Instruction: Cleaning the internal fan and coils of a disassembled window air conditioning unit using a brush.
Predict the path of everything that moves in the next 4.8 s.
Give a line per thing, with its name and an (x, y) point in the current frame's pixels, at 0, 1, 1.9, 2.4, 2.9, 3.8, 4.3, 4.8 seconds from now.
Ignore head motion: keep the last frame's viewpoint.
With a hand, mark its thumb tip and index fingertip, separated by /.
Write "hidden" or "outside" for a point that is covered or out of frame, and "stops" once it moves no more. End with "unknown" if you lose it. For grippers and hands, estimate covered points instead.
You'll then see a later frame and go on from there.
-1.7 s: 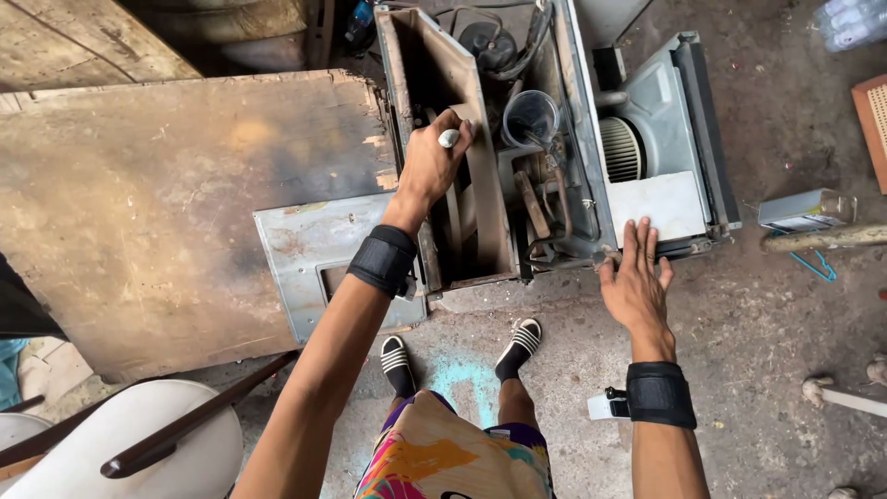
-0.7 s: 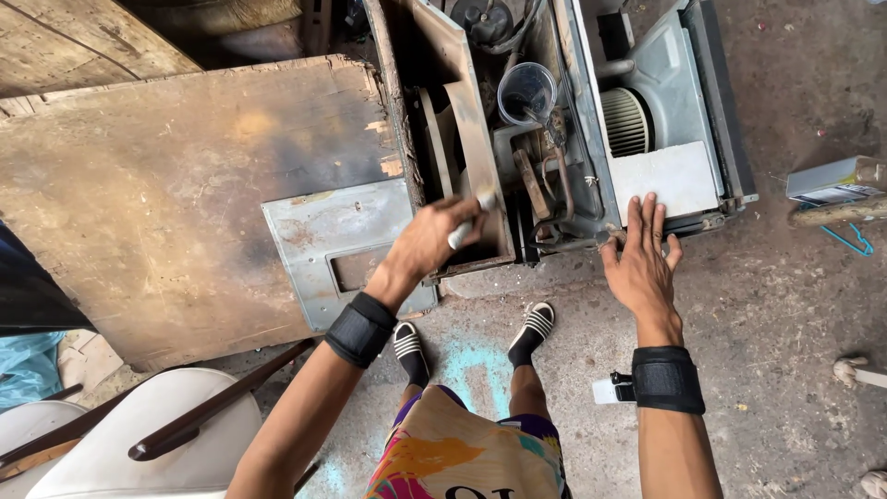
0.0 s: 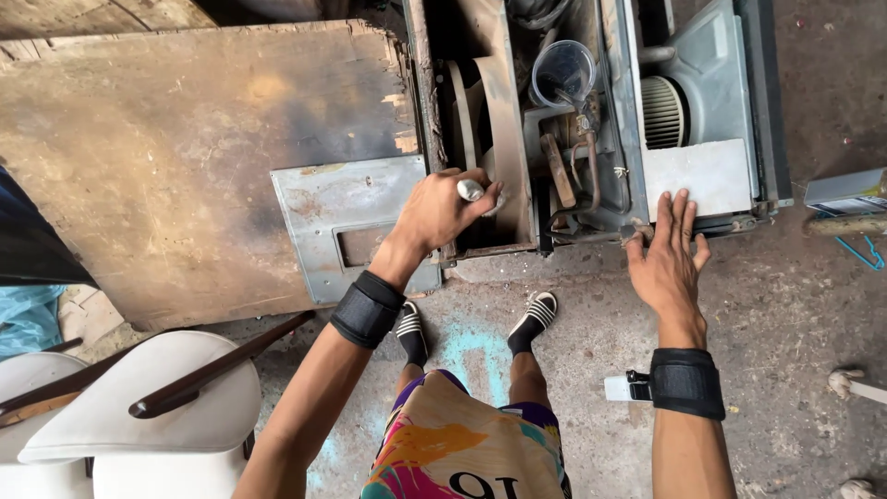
white-handled cleaning brush: (478, 193) (436, 224) (439, 221) (438, 222) (437, 221) (494, 225) (478, 213) (468, 111)
left hand: (500, 190)/(486, 191) (446, 212)/(446, 218) (445, 211)/(447, 217) (447, 213)/(449, 217) (447, 215)/(448, 224) (505, 223)/(501, 219) (486, 199)/(483, 203) (484, 118)/(481, 110)
right hand: (636, 236)/(671, 194) (504, 244)/(515, 206) (508, 232)/(514, 203) (505, 206)/(506, 196) (514, 206)/(511, 199) (587, 217)/(583, 205) (547, 201)/(549, 176) (501, 167)/(510, 141)

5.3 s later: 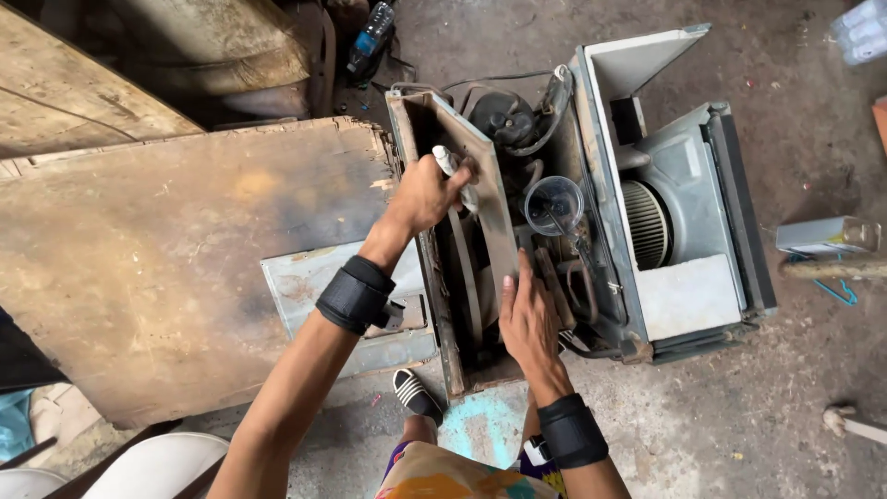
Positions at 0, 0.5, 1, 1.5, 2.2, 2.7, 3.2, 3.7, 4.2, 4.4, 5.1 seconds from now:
white-handled cleaning brush: (455, 176) (457, 158) (466, 179) (464, 178) (459, 179) (466, 172) (451, 169) (450, 162) (462, 177) (451, 219) (465, 242)
left hand: (473, 164)/(469, 183) (475, 147)/(469, 157) (485, 167)/(476, 180) (477, 182)/(465, 172) (461, 182)/(452, 167) (473, 178)/(461, 168) (469, 165)/(463, 156) (462, 153)/(456, 150) (476, 164)/(466, 170) (467, 217)/(446, 208) (480, 332)/(444, 282)
right hand: (507, 280)/(523, 250) (501, 289)/(521, 258) (499, 288)/(519, 257) (501, 292)/(520, 260) (502, 294)/(522, 261) (505, 296)/(524, 263) (505, 299)/(525, 266) (503, 301)/(525, 268) (501, 300)/(523, 267) (506, 303)/(529, 270) (472, 258)/(470, 230)

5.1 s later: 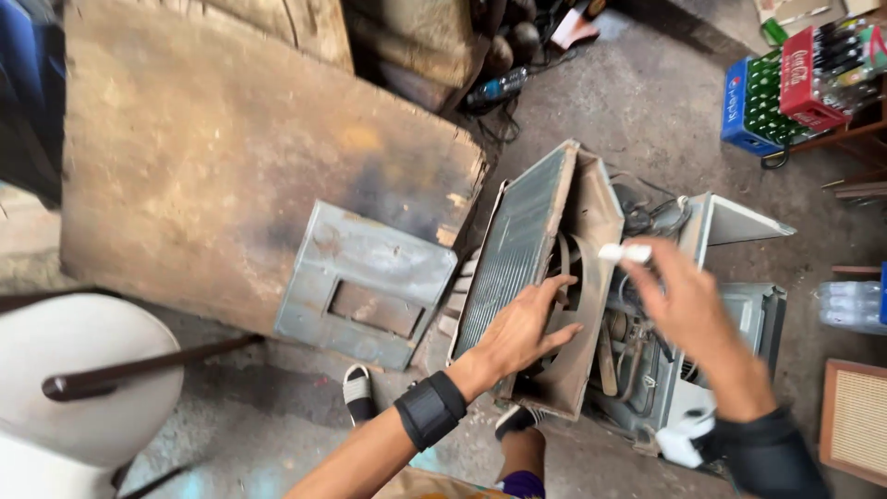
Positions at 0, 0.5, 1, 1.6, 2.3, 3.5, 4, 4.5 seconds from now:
white-handled cleaning brush: (626, 252) (561, 183) (580, 171) (600, 181) (586, 189) (602, 161) (605, 173) (572, 208)
left hand: (578, 334)/(565, 278) (531, 357)/(496, 290) (525, 359)/(500, 296) (519, 356)/(505, 294) (523, 362)/(515, 296) stops
right hand: (628, 267)/(635, 246) (564, 192)/(567, 178) (575, 175)/(587, 160) (603, 189)/(610, 174) (583, 195)/(587, 174) (588, 172)/(605, 162) (590, 181)/(605, 169) (563, 208)/(579, 197)

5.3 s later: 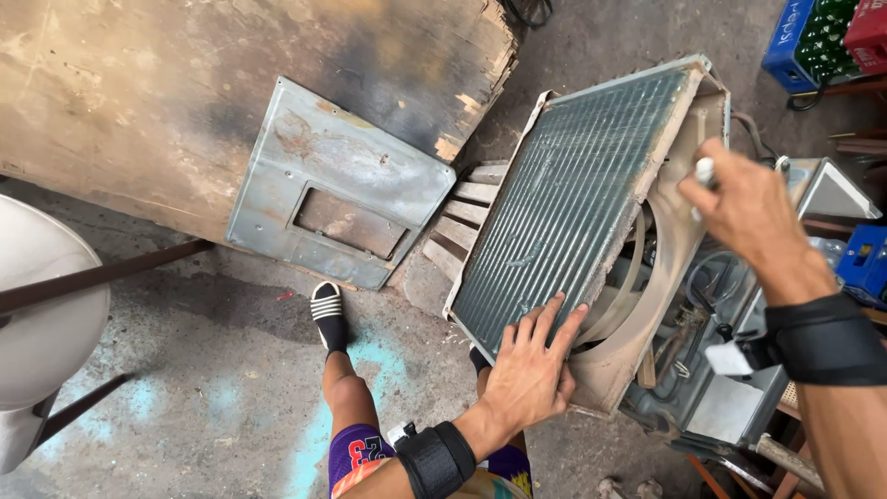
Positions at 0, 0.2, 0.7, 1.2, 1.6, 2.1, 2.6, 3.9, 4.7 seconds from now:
white-handled cleaning brush: (704, 175) (713, 172) (715, 204) (670, 209) (688, 244) (696, 245) (699, 234) (708, 237) (693, 219)
left hand: (559, 378)/(578, 303) (559, 377)/(580, 302) (564, 378)/(582, 303) (559, 376)/(581, 302) (562, 377)/(582, 301) (558, 376)/(577, 302) (570, 387)/(608, 334) (575, 405)/(621, 358) (570, 396)/(614, 352)
right hand: (687, 178)/(704, 175) (695, 173)/(721, 166) (706, 197)/(715, 196) (661, 219)/(666, 202) (673, 251)/(675, 229) (681, 252)/(678, 243) (680, 240)/(679, 242) (680, 242)/(682, 247) (680, 215)/(670, 221)

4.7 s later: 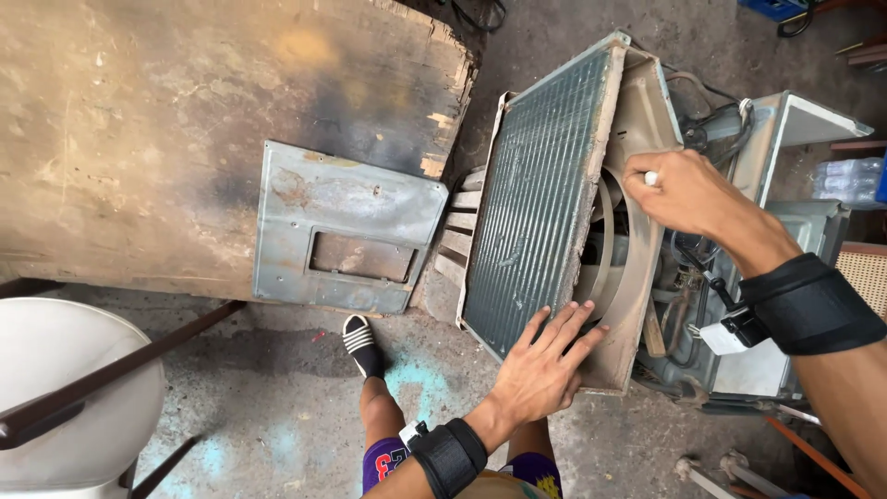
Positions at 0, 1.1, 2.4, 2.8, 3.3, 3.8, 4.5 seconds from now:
white-handled cleaning brush: (651, 179) (718, 189) (693, 188) (662, 180) (665, 164) (640, 147) (635, 162)
left hand: (574, 377)/(603, 326) (556, 376)/(583, 327) stops
right hand: (636, 179)/(631, 186) (705, 201)/(705, 185) (687, 180)/(697, 170) (648, 164)/(658, 166) (656, 160)/(659, 155) (629, 157)/(632, 149) (629, 158)/(632, 154)

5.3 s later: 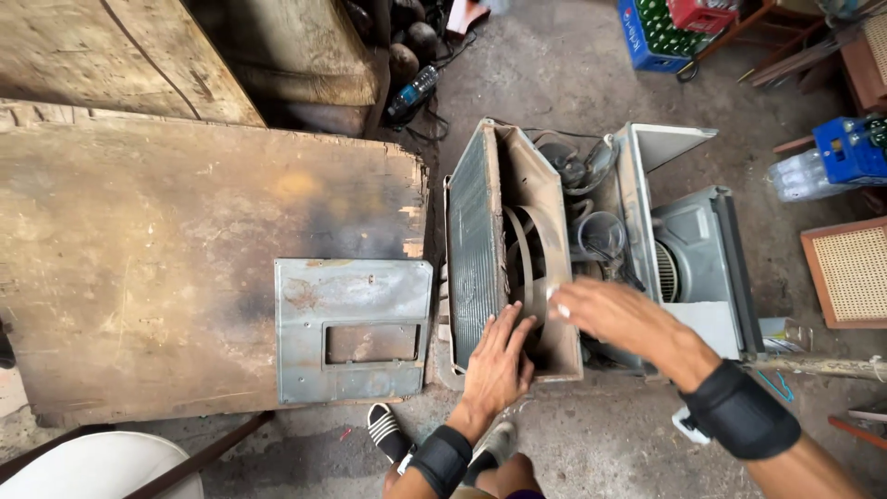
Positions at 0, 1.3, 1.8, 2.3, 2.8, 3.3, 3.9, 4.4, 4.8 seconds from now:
white-handled cleaning brush: (559, 302) (505, 257) (514, 221) (503, 216) (527, 246) (521, 223) (526, 226) (531, 241) (525, 212)
left hand: (525, 363)/(530, 316) (512, 260)/(507, 239) (513, 231)/(517, 213) (495, 221)/(498, 215) (522, 243)/(507, 254) (525, 232)/(506, 235) (521, 239)/(509, 235) (519, 252)/(507, 249) (515, 221)/(507, 222)
right hand: (562, 316)/(558, 302) (553, 342)/(564, 333) (550, 333)/(554, 328) (555, 335)/(557, 329) (558, 335)/(562, 326) (556, 335)/(561, 326) (555, 335)/(560, 325) (550, 335)/(557, 324) (547, 338)/(555, 326)

